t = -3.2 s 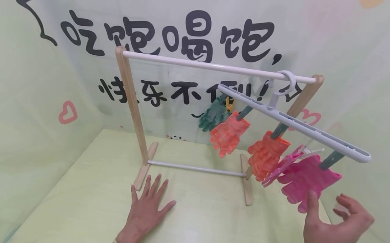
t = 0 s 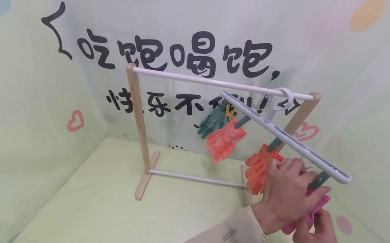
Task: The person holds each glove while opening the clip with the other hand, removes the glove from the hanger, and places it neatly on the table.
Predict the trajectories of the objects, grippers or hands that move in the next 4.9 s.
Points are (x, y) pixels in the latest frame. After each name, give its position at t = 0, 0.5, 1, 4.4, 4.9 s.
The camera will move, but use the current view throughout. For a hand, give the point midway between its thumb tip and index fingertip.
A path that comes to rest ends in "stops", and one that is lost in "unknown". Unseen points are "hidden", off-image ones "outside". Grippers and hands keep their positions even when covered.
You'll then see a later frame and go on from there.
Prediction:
pink glove: (316, 205) (313, 207) (308, 211) hidden hidden
gray clip hanger: (278, 133) (277, 132) (278, 133) (286, 132) (286, 130)
left hand: (315, 182) (315, 174) (317, 174) (285, 167) (222, 161)

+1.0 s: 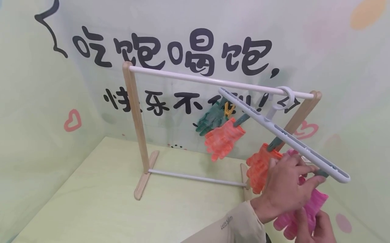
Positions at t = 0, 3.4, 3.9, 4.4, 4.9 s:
pink glove: (308, 211) hidden hidden (305, 226) hidden
gray clip hanger: (278, 132) (285, 130) stops
left hand: (317, 173) (285, 166) (222, 160) (165, 159) (143, 158)

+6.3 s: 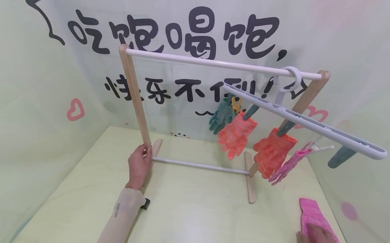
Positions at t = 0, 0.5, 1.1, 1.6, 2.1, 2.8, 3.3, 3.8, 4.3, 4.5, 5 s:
left hand: (145, 146) (145, 146) (145, 147) (145, 147) (145, 147) (146, 146) (146, 146) (145, 147) (146, 147) (146, 148) (146, 156)

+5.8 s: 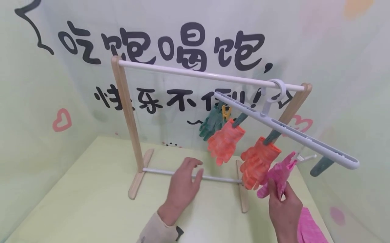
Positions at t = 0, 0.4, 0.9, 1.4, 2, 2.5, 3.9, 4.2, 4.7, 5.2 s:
pink glove: (279, 173) (279, 174) (282, 172) (288, 166) (290, 165) (289, 166) (281, 200) (278, 209) (279, 204) (274, 196)
gray clip hanger: (277, 126) (277, 126) (277, 126) (277, 126) (276, 127) (276, 127) (275, 127) (278, 129) (278, 128) (285, 127)
left hand: (197, 166) (232, 169) (270, 168) (293, 162) (296, 158) (297, 159) (296, 160) (298, 161) (299, 163) (256, 156)
right hand: (264, 181) (264, 181) (265, 185) (267, 194) (267, 192) (266, 192) (266, 198) (264, 205) (263, 207) (261, 204)

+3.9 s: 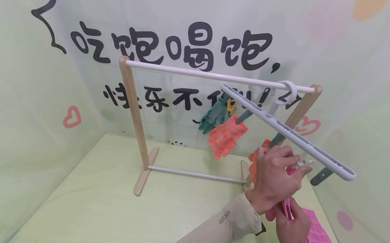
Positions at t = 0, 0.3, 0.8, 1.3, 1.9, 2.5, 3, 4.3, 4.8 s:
pink glove: (286, 201) (283, 210) (284, 205) (279, 197) (276, 197) (277, 200) (276, 201) (269, 206) (268, 213)
gray clip hanger: (281, 128) (285, 129) (285, 129) (292, 127) stops
left hand: (302, 161) (305, 161) (305, 164) (262, 156) (206, 147) (156, 150) (141, 155) stops
right hand: (271, 199) (269, 205) (267, 207) (266, 204) (266, 204) (267, 210) (266, 208) (262, 206) (268, 215)

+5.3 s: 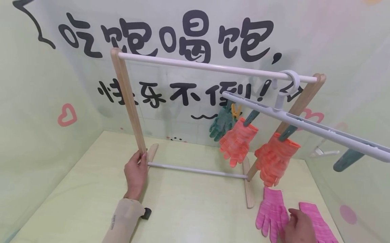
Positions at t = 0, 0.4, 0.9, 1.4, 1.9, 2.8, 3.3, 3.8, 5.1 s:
right hand: (285, 212) (264, 214) (262, 219) stops

